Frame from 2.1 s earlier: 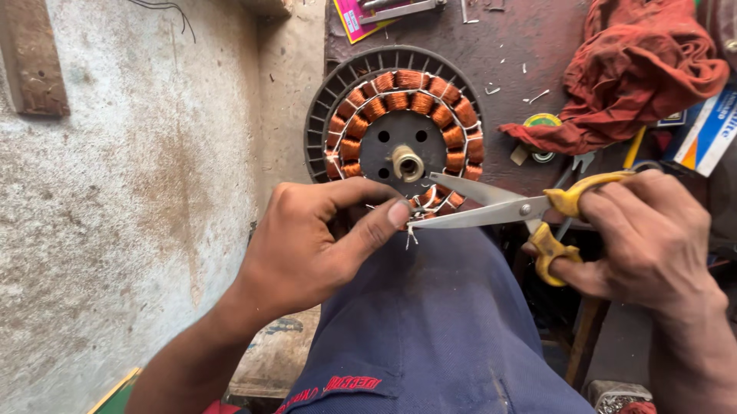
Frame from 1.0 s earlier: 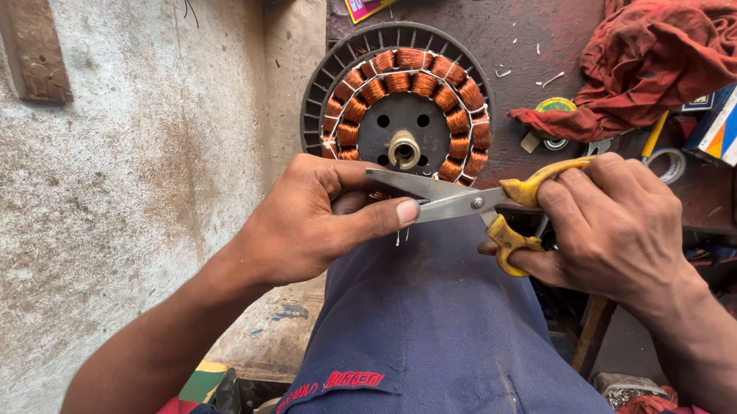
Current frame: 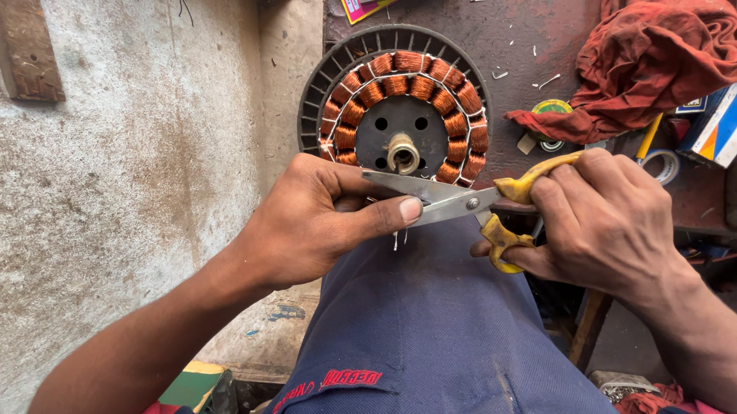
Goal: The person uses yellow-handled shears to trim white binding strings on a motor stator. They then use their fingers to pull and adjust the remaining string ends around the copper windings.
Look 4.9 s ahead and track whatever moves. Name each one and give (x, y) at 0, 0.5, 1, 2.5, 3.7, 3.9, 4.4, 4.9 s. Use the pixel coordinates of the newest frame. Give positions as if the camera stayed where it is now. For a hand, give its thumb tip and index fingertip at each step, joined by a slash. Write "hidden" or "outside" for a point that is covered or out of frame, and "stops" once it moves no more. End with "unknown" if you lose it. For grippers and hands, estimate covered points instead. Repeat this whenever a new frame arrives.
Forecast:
left hand: (411, 213)/(421, 198) (412, 212)/(421, 200) (397, 207)/(403, 201) (410, 203)/(422, 191) (409, 203)/(429, 193) (412, 204)/(431, 189) (413, 197)/(430, 194) (417, 194)/(433, 193)
right hand: (481, 241)/(534, 186) (485, 241)/(525, 191) (484, 247)/(544, 208) (486, 230)/(528, 184) (464, 235)/(513, 170) stops

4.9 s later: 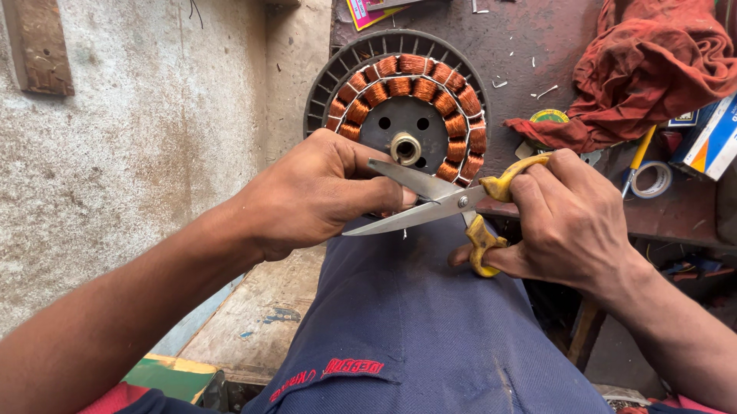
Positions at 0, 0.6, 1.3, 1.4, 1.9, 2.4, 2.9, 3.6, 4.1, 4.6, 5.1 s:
yellow-handled shears: (464, 201) (464, 204) (465, 204) (466, 203) (467, 204) (467, 203) (468, 198) (543, 160) (515, 215) (476, 215) (478, 213)
white binding string: (405, 231) (405, 232) (406, 231) (407, 229) (408, 230) (405, 228) (409, 225) (416, 205) (432, 196) hidden hidden
left hand: (410, 200)/(426, 200) (409, 202)/(424, 196) (413, 206)/(429, 196) (414, 203)/(433, 192) (420, 201)/(433, 196) (419, 201)/(432, 195) (422, 204)/(438, 195) (402, 203)/(411, 203) (415, 211)/(418, 187) (418, 229)/(437, 189) (434, 224)/(442, 188)
right hand: (459, 247)/(506, 187) (459, 253)/(512, 187) (487, 236)/(507, 197) (484, 233)/(505, 195) (479, 232)/(512, 205) (465, 231)/(505, 206) (474, 213)/(501, 211) (517, 219)/(548, 197) (491, 252)/(534, 225) (452, 244)/(501, 219) (453, 248)/(496, 224)

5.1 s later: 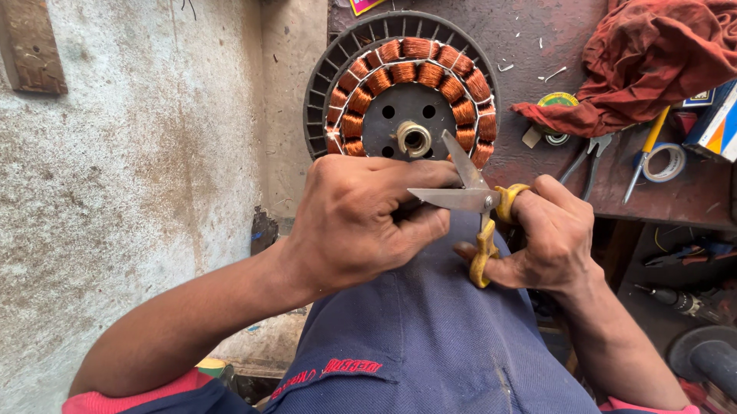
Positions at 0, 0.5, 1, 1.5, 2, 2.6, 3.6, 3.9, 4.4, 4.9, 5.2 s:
yellow-handled shears: (487, 202) (486, 202) (538, 148) (493, 169) (509, 144) stops
white binding string: hidden hidden hidden (433, 193) (459, 192) (468, 185) (449, 189) (446, 190) (448, 187) (452, 167) (453, 183)
left hand: (444, 215)/(452, 178) (456, 200)/(474, 169) (459, 208)/(459, 178) (442, 199)/(420, 146) (459, 202)/(416, 150) (471, 188)/(435, 159) (449, 201)/(410, 160) (451, 195)/(409, 163) (448, 193)/(416, 167) (437, 199)/(440, 169) (444, 209)/(455, 188)
right hand: (462, 238)/(506, 213) (469, 230)/(505, 223) (492, 203)/(531, 186) (473, 173)/(500, 151) (477, 192)/(484, 171) (477, 185)/(496, 160) (467, 190)/(465, 166) (460, 184)/(463, 160) (463, 180)/(464, 165) (459, 201)/(465, 175) (455, 194)/(468, 167)

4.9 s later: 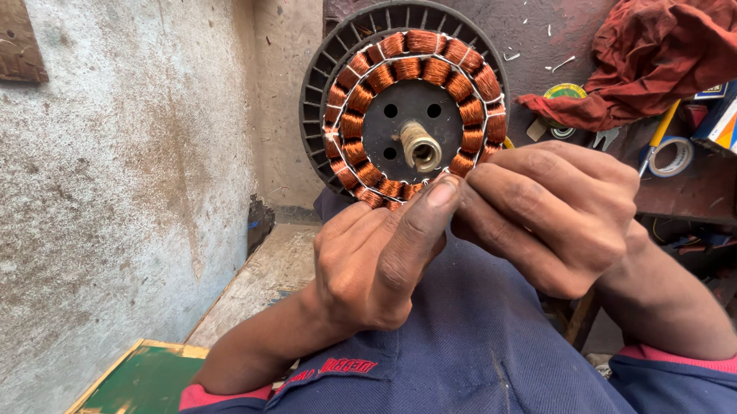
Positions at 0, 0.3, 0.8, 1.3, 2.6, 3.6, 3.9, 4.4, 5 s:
white binding string: (447, 175) (447, 191) (450, 192) (467, 183) (474, 203) (469, 207) (469, 214) (465, 209) (458, 199)
left hand: (431, 207)/(433, 184) (437, 218)/(448, 203) (452, 201)/(412, 167) (465, 194)/(418, 180) (459, 211)/(463, 189) (462, 222)/(454, 196) (454, 221)/(445, 195) (449, 216)/(451, 187) (448, 220)/(451, 190)
right hand: (454, 208)/(460, 183) (450, 200)/(463, 174) (454, 183)/(476, 157) (479, 171)/(505, 148) (489, 208)/(485, 194) (484, 208)/(480, 191) (480, 227)/(481, 196) (491, 212)/(476, 200) (472, 213)/(474, 191)

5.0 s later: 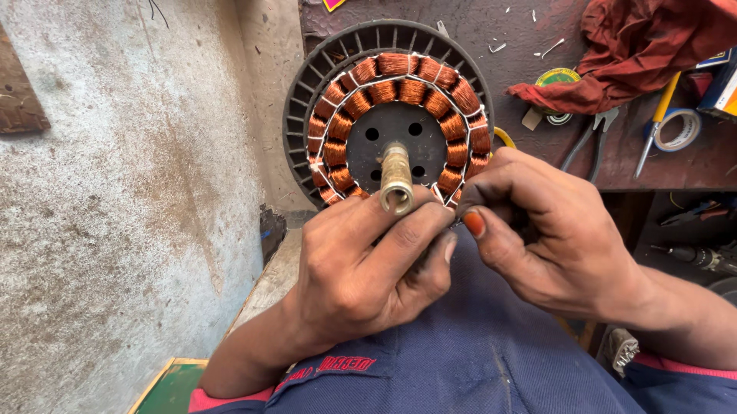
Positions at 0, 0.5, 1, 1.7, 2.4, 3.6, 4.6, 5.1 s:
white binding string: (453, 210) (454, 201) (452, 203) (449, 212) (449, 219) (435, 213) (443, 208) (439, 216)
left hand: (443, 233)/(442, 207) (444, 214)/(441, 188) (446, 216)/(441, 191) (446, 219)/(443, 197) (441, 230)/(431, 206) (426, 221)/(416, 208) (444, 225)/(436, 209) (430, 226)/(420, 214)
right hand: (469, 220)/(469, 198) (465, 206)/(476, 179) (466, 210)/(472, 181) (466, 208)/(471, 189) (467, 219)/(466, 207) (449, 223)/(450, 204) (456, 225)/(458, 213) (465, 201)/(472, 190)

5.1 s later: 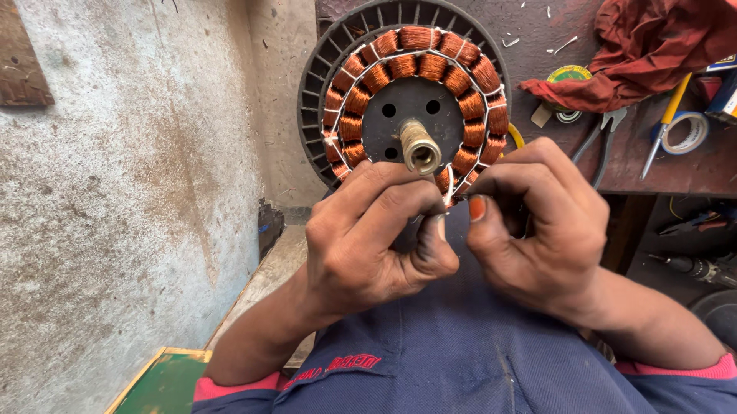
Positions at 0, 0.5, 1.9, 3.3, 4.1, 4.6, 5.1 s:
white binding string: (448, 201) (446, 195) (454, 188) (479, 201) (463, 223) (457, 218) (454, 183)
left hand: (439, 210)/(430, 196) (425, 229)/(432, 204) (446, 208)/(478, 190) (389, 215)/(366, 187) (435, 215)/(437, 194) (428, 234)/(437, 217) (451, 208)/(473, 183)
right hand: (474, 189)/(482, 178) (562, 112)/(572, 90) (487, 211)/(496, 203) (481, 208)/(501, 183) (472, 223)/(494, 200) (465, 229)/(489, 208) (491, 215)/(515, 197)

